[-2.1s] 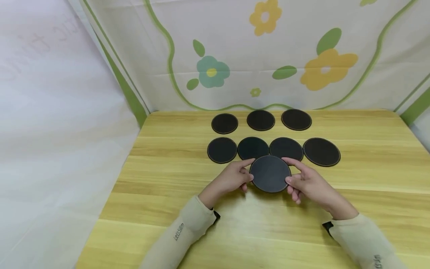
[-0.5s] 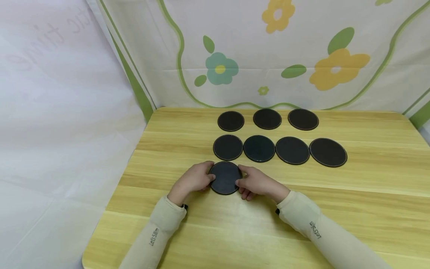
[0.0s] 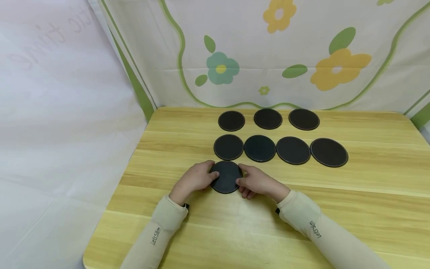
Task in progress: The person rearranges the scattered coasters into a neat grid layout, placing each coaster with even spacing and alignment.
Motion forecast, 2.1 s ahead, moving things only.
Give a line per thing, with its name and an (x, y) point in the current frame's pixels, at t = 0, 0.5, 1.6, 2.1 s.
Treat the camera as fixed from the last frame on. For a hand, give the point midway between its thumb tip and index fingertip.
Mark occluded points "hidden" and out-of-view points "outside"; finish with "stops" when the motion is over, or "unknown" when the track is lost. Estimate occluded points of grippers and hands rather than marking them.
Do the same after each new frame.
left hand: (216, 168) (216, 168) (220, 132) (220, 117)
right hand: (238, 173) (237, 172) (240, 131) (242, 122)

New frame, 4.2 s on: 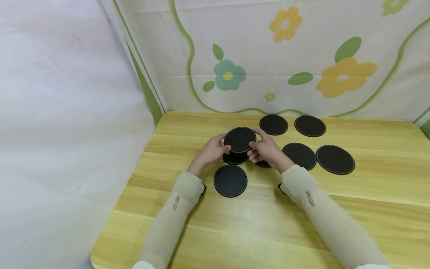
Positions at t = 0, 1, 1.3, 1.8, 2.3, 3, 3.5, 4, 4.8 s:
round black coaster: (240, 140) (254, 161) (261, 174) (267, 183) stops
left hand: (229, 139) (242, 160) (249, 171) (256, 177) (266, 186) (267, 187) (263, 175) (264, 136) (265, 117)
right hand: (252, 135) (268, 158) (275, 172) (281, 185) (280, 184) (281, 182) (278, 180) (281, 146) (287, 127)

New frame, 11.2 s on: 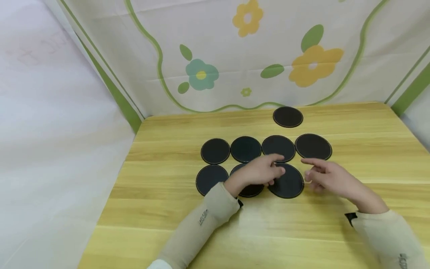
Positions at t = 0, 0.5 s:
left hand: (286, 164) (280, 117)
right hand: (305, 166) (310, 121)

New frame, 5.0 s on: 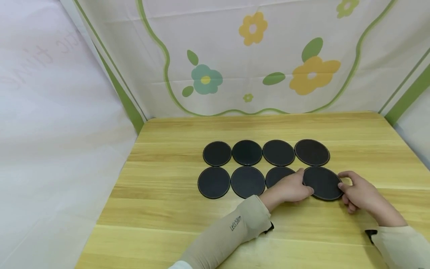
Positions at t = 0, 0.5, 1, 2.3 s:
left hand: (312, 178) (314, 183) (318, 186) (318, 185)
right hand: (341, 180) (334, 180) stops

